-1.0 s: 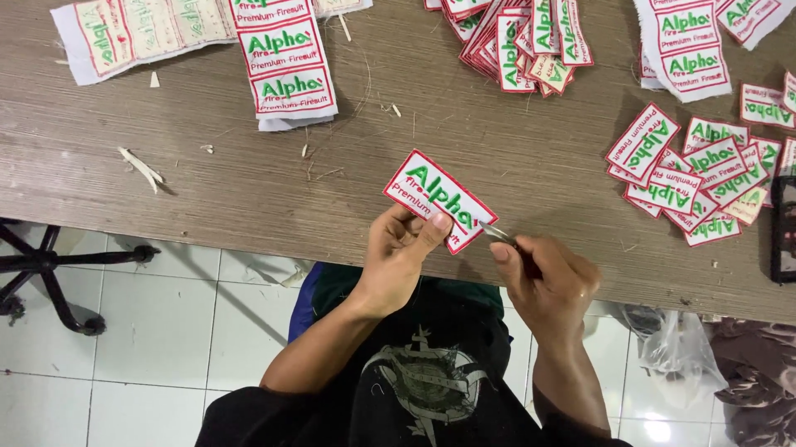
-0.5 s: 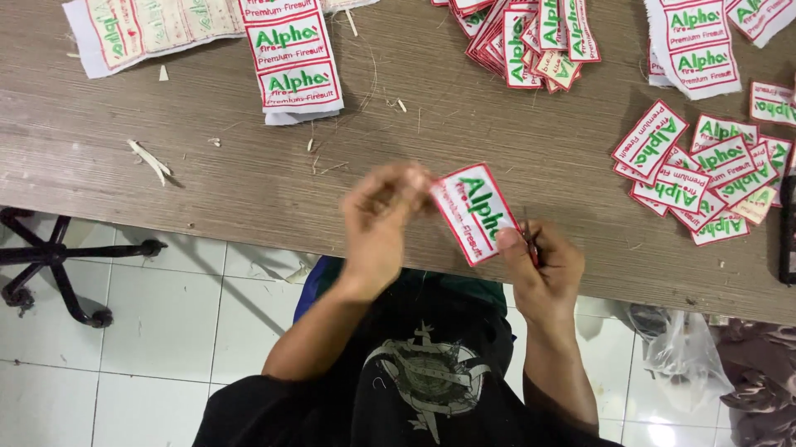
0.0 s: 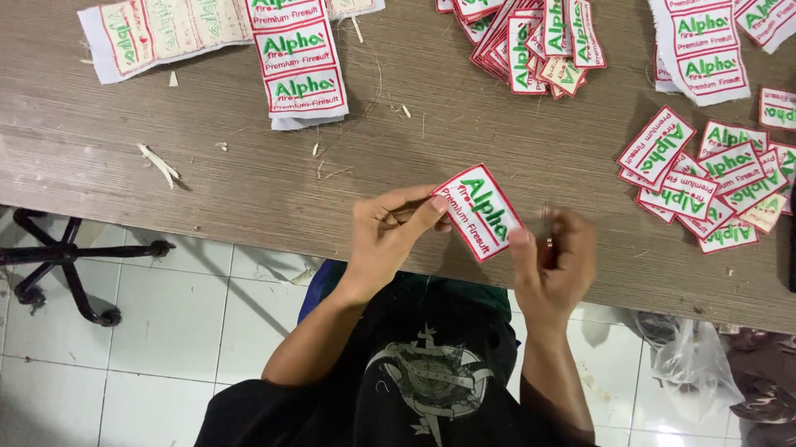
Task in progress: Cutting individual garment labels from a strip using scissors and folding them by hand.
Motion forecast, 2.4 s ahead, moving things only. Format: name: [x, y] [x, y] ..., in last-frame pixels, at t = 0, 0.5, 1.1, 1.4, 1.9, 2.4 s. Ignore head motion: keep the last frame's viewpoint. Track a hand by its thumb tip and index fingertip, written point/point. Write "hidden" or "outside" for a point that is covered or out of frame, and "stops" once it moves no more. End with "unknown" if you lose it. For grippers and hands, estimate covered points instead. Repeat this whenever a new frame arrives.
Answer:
red-bordered Alpha garment label: [480, 212] [482, 214] [471, 219] [466, 231] [469, 240] [466, 250]
small red-handled thread snips: [549, 240] [495, 235] [496, 240] [489, 238] [489, 241] [490, 246]
left hand: [453, 205]/[450, 187] [469, 213]/[474, 198] [458, 216]/[462, 200] [454, 221]/[457, 210] [456, 232]/[456, 219] [450, 244]/[457, 230]
right hand: [521, 226]/[545, 215] [483, 228]/[504, 223] [483, 229]/[502, 233] [477, 228]/[483, 241] [478, 231]/[488, 246] [479, 241]/[488, 250]

